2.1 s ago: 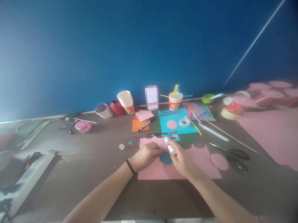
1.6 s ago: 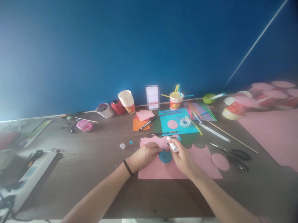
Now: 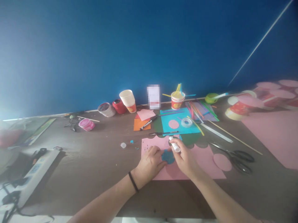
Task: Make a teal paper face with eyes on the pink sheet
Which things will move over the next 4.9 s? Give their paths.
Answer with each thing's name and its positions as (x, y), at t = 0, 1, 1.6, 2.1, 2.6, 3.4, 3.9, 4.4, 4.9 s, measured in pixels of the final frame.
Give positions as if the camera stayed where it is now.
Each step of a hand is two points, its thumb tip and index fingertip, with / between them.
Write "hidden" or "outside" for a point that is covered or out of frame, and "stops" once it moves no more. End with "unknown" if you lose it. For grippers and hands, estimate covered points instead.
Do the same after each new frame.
white glue stick: (175, 146) (175, 146) (168, 150) (200, 152) (169, 145) (173, 144) (194, 140) (187, 139) (172, 149)
left hand: (167, 162)/(166, 153) (166, 161)/(166, 153) (163, 161)/(164, 159) (161, 180)/(163, 177) (170, 183)/(172, 173) (170, 180)/(171, 175) (161, 167)/(163, 159) (165, 164)/(164, 151) (163, 160)/(165, 151)
right hand: (174, 148)/(170, 143) (175, 148)/(170, 142) (172, 157)/(163, 149) (193, 156)/(193, 149) (175, 154)/(164, 147) (178, 151)/(168, 146) (188, 149)/(187, 140) (189, 143)/(187, 130) (173, 153)/(172, 152)

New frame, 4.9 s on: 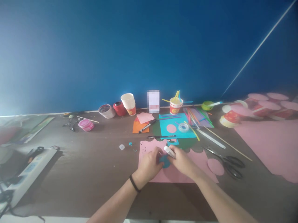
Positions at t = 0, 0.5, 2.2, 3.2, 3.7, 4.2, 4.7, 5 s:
white glue stick: (169, 152) (169, 155) (191, 138) (154, 159) (145, 152) (124, 137) stops
translucent glue cap: (122, 147) (122, 147) (120, 147) (149, 156) (140, 147) (130, 141) (121, 135) (121, 135)
teal paper circle: (165, 161) (162, 153) (165, 163) stops
pink sheet with scalloped cut edge: (177, 166) (177, 166) (177, 166) (177, 166) (177, 166) (177, 166) (172, 174) (173, 175)
small pink paper scrap: (173, 141) (173, 141) (173, 141) (173, 141) (173, 141) (173, 141) (173, 141) (174, 147)
left hand: (161, 163)/(162, 154) (161, 156)/(161, 156) (121, 147)/(123, 143) (149, 152)/(150, 152) (141, 149)/(141, 140) (125, 138)/(125, 131) (150, 167)/(148, 147) (157, 182)/(156, 155)
right hand: (170, 156)/(169, 155) (166, 154)/(167, 157) (187, 141)/(186, 138) (156, 161)/(152, 158) (159, 161)/(157, 145) (182, 147)/(180, 146) (178, 179)/(170, 171) (177, 151)/(174, 147)

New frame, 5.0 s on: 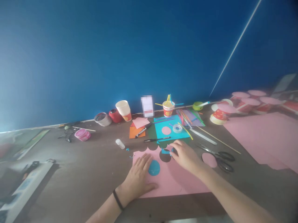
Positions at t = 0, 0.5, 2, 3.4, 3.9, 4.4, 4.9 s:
left hand: (156, 185)/(153, 158) (154, 186)/(152, 157) (166, 150)/(166, 152) (167, 155)/(166, 150) (166, 152)/(168, 153) stops
right hand: (172, 152)/(169, 148) (169, 149)/(170, 150) (166, 149)/(164, 149) (169, 151)/(169, 152) (168, 152)/(168, 154) stops

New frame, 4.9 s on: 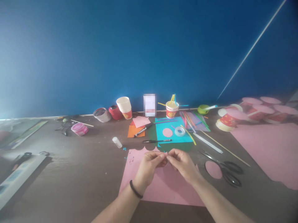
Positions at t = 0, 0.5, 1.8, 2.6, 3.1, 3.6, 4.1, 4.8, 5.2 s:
small pink paper scrap: (165, 155) (165, 153) (154, 148) stops
large black scissors: (224, 168) (224, 168) (203, 161) (163, 164) (164, 164) (164, 165) (166, 163) stops
left hand: (165, 154)/(168, 157) (165, 154)/(166, 157) (154, 148)/(156, 150) (152, 146)/(154, 151) (153, 148)/(155, 152) (153, 148)/(155, 150) (153, 148)/(155, 151) (154, 147)/(156, 153) (154, 147)/(155, 153)
right hand: (167, 155)/(169, 160) (167, 155)/(170, 161) (203, 160)/(200, 156) (159, 169)/(163, 165) (160, 170)/(165, 166) (160, 169)/(166, 166) (162, 170)/(167, 166) (166, 167)/(170, 166) (165, 168)/(170, 167)

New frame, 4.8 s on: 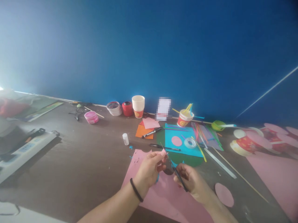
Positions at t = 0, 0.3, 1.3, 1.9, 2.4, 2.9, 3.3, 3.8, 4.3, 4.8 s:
right hand: (173, 177)/(177, 177) (173, 178)/(178, 178) (173, 178)/(179, 178) (174, 179)/(180, 179) (174, 180)/(180, 179) (174, 180)/(180, 179) (175, 180)/(181, 180) (175, 180)/(181, 179) (175, 180)/(182, 180) (176, 181)/(183, 181)

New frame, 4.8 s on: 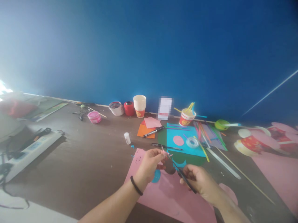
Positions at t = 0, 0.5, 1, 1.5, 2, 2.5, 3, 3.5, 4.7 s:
large black scissors: (180, 172) (181, 172) (181, 172) (182, 173) (183, 174) (184, 175) (185, 177) (185, 178) (181, 170)
left hand: (167, 153)/(166, 158) (167, 154)/(166, 158) (167, 154)/(166, 158) (167, 155)/(165, 159) (165, 157)/(165, 159) (165, 158)/(163, 160) (164, 158)/(163, 161) (164, 159)/(163, 162) (162, 148)/(162, 150)
right hand: (177, 180)/(184, 180) (178, 180)/(184, 180) (178, 179)/(185, 181) (179, 180)/(186, 181) (180, 183)/(188, 182) (181, 185)/(190, 183) (181, 186)/(190, 185) (183, 187)/(191, 184) (183, 175)/(182, 180)

